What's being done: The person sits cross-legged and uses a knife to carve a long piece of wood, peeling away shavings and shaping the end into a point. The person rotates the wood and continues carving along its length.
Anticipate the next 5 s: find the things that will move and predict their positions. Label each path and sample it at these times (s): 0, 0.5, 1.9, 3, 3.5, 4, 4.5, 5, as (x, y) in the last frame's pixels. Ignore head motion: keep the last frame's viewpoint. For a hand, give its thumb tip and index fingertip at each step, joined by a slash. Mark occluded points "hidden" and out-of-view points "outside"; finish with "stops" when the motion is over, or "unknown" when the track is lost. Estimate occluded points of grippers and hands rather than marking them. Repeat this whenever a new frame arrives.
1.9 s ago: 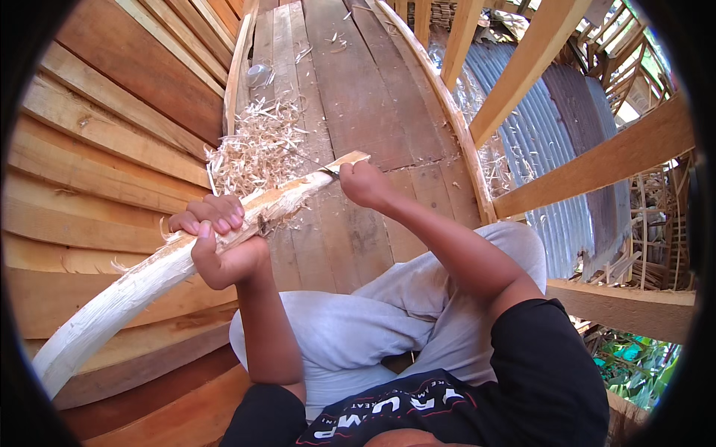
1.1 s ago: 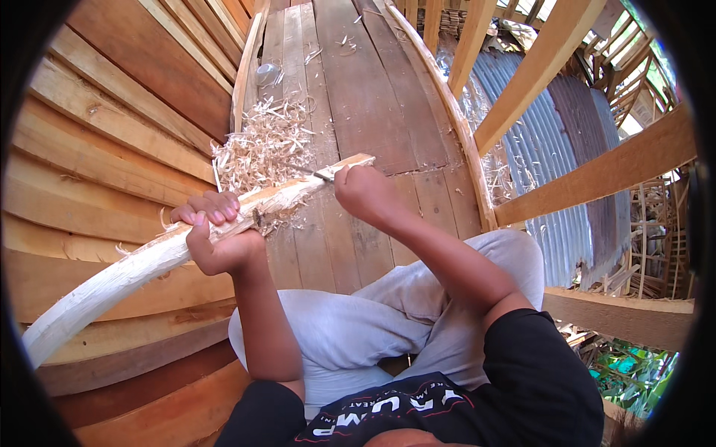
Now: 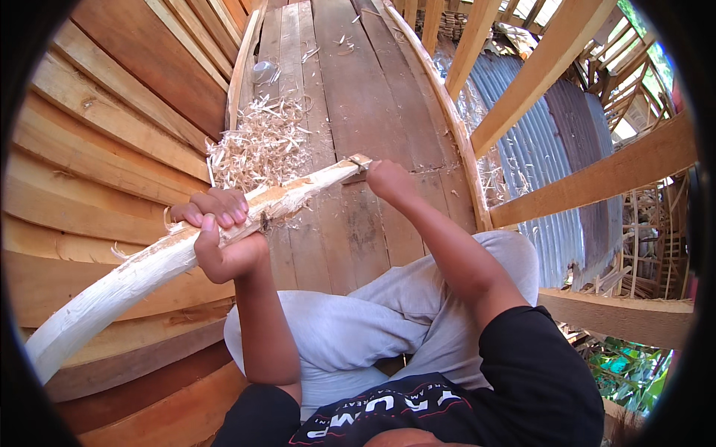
long pale wooden pole: (187, 249) (180, 245) (199, 236) (199, 236) (201, 233) (206, 225) (200, 235) (203, 227)
carving knife: (361, 167) (329, 173) (327, 177) (328, 171) (351, 166) (365, 162) (327, 172) (338, 166)
left hand: (210, 220)/(200, 220) (193, 221)/(188, 223) (185, 222)/(182, 226) (186, 222)/(183, 224) (180, 216)/(179, 219) (185, 210)/(184, 215) (181, 221)/(178, 223) (177, 214)/(180, 221)
right hand: (377, 164)/(379, 177) (347, 170)/(352, 186) (348, 172)/(354, 188) (352, 166)/(357, 177) (360, 164)/(365, 172) (374, 161)/(378, 169) (348, 166)/(355, 178) (350, 166)/(354, 180)

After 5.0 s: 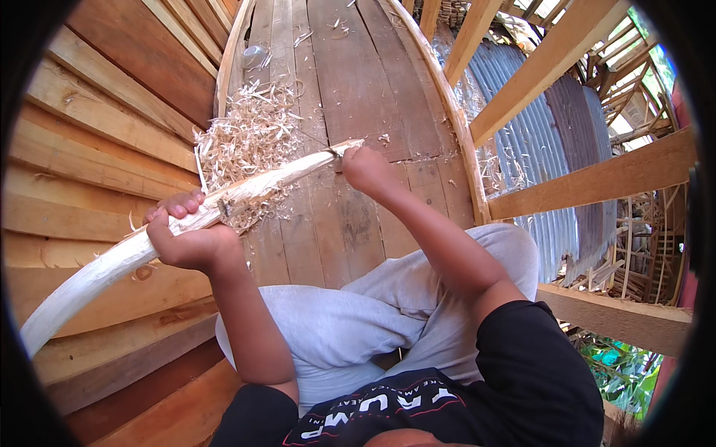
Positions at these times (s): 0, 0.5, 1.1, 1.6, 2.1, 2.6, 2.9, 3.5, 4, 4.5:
long pale wooden pole: (189, 222) (193, 223) (191, 223) (197, 225) (193, 219) (192, 221) (192, 212) (187, 215) (189, 219) (176, 236)
carving knife: (335, 153) (362, 149) (367, 151) (364, 153) (344, 148) (326, 153) (349, 144) (347, 144) (373, 149) (379, 119)
left hand: (162, 209)/(165, 217) (167, 209)/(169, 216) (167, 211)/(164, 213) (168, 213)/(170, 218) (156, 208)/(165, 219) (159, 205)/(166, 216) (161, 203)/(167, 213) (161, 201)/(167, 212) (168, 202)/(167, 208) (142, 217)/(140, 227)
right hand: (348, 153)/(352, 167) (373, 146)/(375, 158) (376, 151)/(379, 157) (370, 153)/(374, 163) (352, 145)/(355, 158) (349, 149)/(354, 164) (355, 146)/(359, 163) (366, 141)/(367, 155) (377, 148)/(379, 153) (389, 127)/(394, 139)

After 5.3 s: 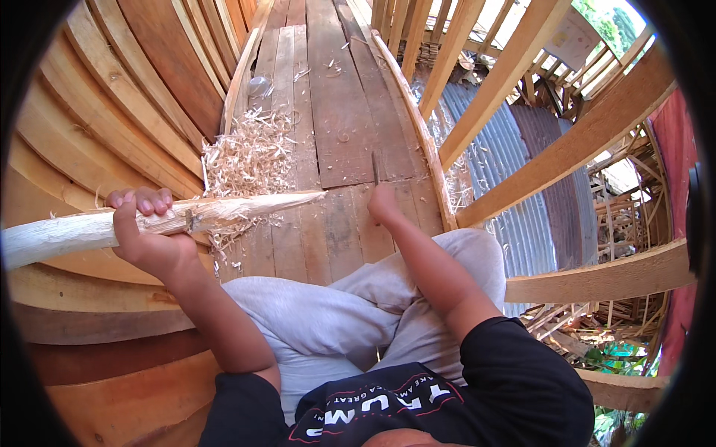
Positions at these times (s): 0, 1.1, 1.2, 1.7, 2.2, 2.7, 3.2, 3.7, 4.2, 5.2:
long pale wooden pole: (162, 221) (144, 232) (143, 232) (154, 223) (153, 214) (153, 202) (154, 200) (178, 184) (166, 187) (204, 194)
carving knife: (376, 177) (331, 198) (329, 205) (354, 162) (336, 171) (328, 182) (329, 183) (330, 188) (349, 143) (321, 179)
left hand: (128, 193)/(123, 204) (109, 204)/(107, 214) (109, 205)/(106, 215) (126, 197)/(122, 204) (143, 188)/(135, 195) (219, 174)/(204, 177) (216, 172)/(201, 177) (220, 161)/(204, 164) (219, 163)/(205, 166) (194, 179)/(188, 180)
right hand: (370, 201)/(373, 205) (339, 211)/(344, 213) (335, 212)/(339, 211) (351, 178)/(353, 172) (340, 186)/(344, 184) (329, 179)/(332, 188) (331, 187)/(332, 197) (331, 194)/(330, 203) (350, 149)/(348, 161) (323, 179)/(332, 197)

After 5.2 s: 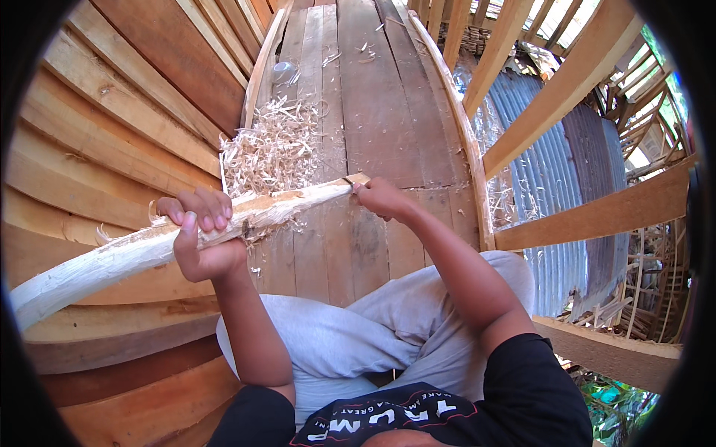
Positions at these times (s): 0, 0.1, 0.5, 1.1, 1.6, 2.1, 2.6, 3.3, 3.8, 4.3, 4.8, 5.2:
long pale wooden pole: (201, 235) (199, 237) (192, 237) (180, 240) (174, 270) (184, 331) (219, 302) (226, 303) (230, 310) (151, 226) (199, 229) (199, 210)
carving knife: (351, 184) (348, 184) (330, 181) (343, 180) (347, 184) (364, 171) (373, 167) (372, 170) (370, 163) (365, 137) (356, 151) (362, 164)
left hand: (187, 219)/(182, 218) (186, 220)/(180, 218) (196, 220)/(185, 222) (191, 223)/(182, 221) (208, 262)/(194, 253) (208, 335)/(198, 326) (181, 348)/(189, 343) (170, 347)/(191, 356) (215, 359)/(196, 347) (197, 198)/(180, 192) (229, 226)/(197, 187) (219, 206)/(205, 179)
right hand: (353, 185)/(363, 205) (351, 185)/(361, 205) (349, 179)/(356, 200) (365, 180)/(372, 195) (367, 183)/(379, 201) (381, 169)/(392, 190) (388, 162)/(401, 189) (385, 165)/(398, 190) (383, 164)/(392, 190) (368, 156)/(374, 163) (363, 169)/(368, 168) (375, 166)/(383, 186)

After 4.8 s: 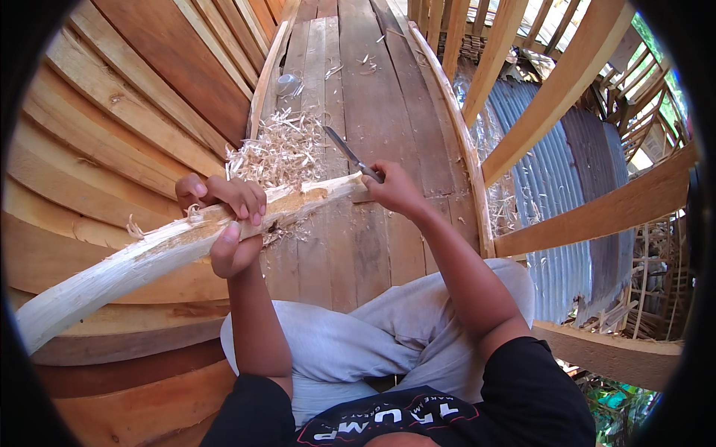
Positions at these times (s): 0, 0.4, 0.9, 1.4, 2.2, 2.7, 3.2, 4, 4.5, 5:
long pale wooden pole: (207, 230) (208, 214) (215, 221) (218, 218) (213, 212) (219, 213) (215, 232) (209, 218) (199, 215) (205, 203)
carving knife: (357, 161) (363, 174) (344, 185) (356, 171) (371, 197) (358, 174) (367, 180) (366, 174) (357, 167) (362, 166)
left hand: (235, 229)/(206, 192) (226, 210)/(214, 185) (236, 218)/(223, 205) (236, 221)/(223, 195) (217, 214)/(208, 191) (231, 218)/(221, 200) (245, 241)/(235, 227) (237, 225)/(221, 195) (209, 208)/(211, 203) (229, 185)/(225, 188)
right hand: (364, 178)/(369, 178) (376, 176)/(384, 195) (362, 176)/(369, 198) (367, 178)/(374, 194) (367, 405)/(340, 260) (378, 169)/(382, 195) (382, 179)/(390, 191) (377, 170)/(384, 189) (370, 181)/(377, 179) (372, 165)/(377, 193)

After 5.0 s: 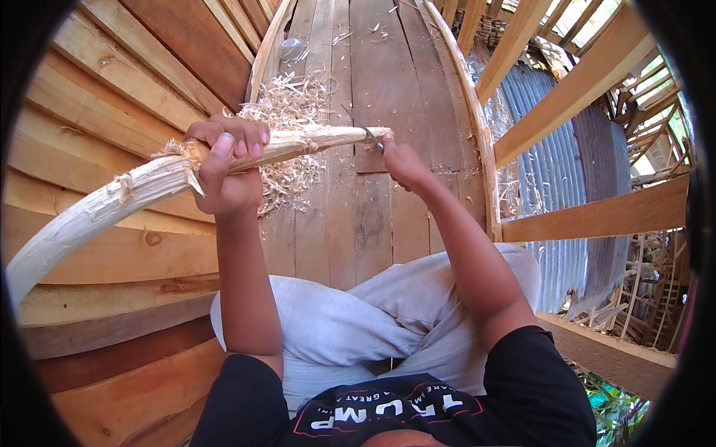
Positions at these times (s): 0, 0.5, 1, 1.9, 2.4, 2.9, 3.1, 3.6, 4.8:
long pale wooden pole: (195, 168) (206, 178) (197, 183) (200, 204) (198, 195) (187, 196) (207, 193) (193, 199) (188, 189)
carving knife: (370, 135) (338, 139) (372, 139) (339, 146) (367, 144) (334, 146) (400, 149) (341, 148) (373, 138)
left hand: (223, 147)/(219, 150) (242, 181)/(227, 176) (228, 179)/(217, 177) (246, 214)/(228, 205) (239, 205)/(222, 196) (215, 201)/(205, 194) (256, 205)/(237, 194) (228, 206)/(215, 198) (234, 182)/(223, 180)
right hand: (381, 135)/(384, 165) (365, 144)/(367, 162) (387, 143)/(385, 161) (369, 145)/(371, 163) (382, 142)/(380, 163) (363, 144)/(364, 161) (404, 151)/(399, 168) (370, 151)/(373, 165) (384, 140)/(383, 163)

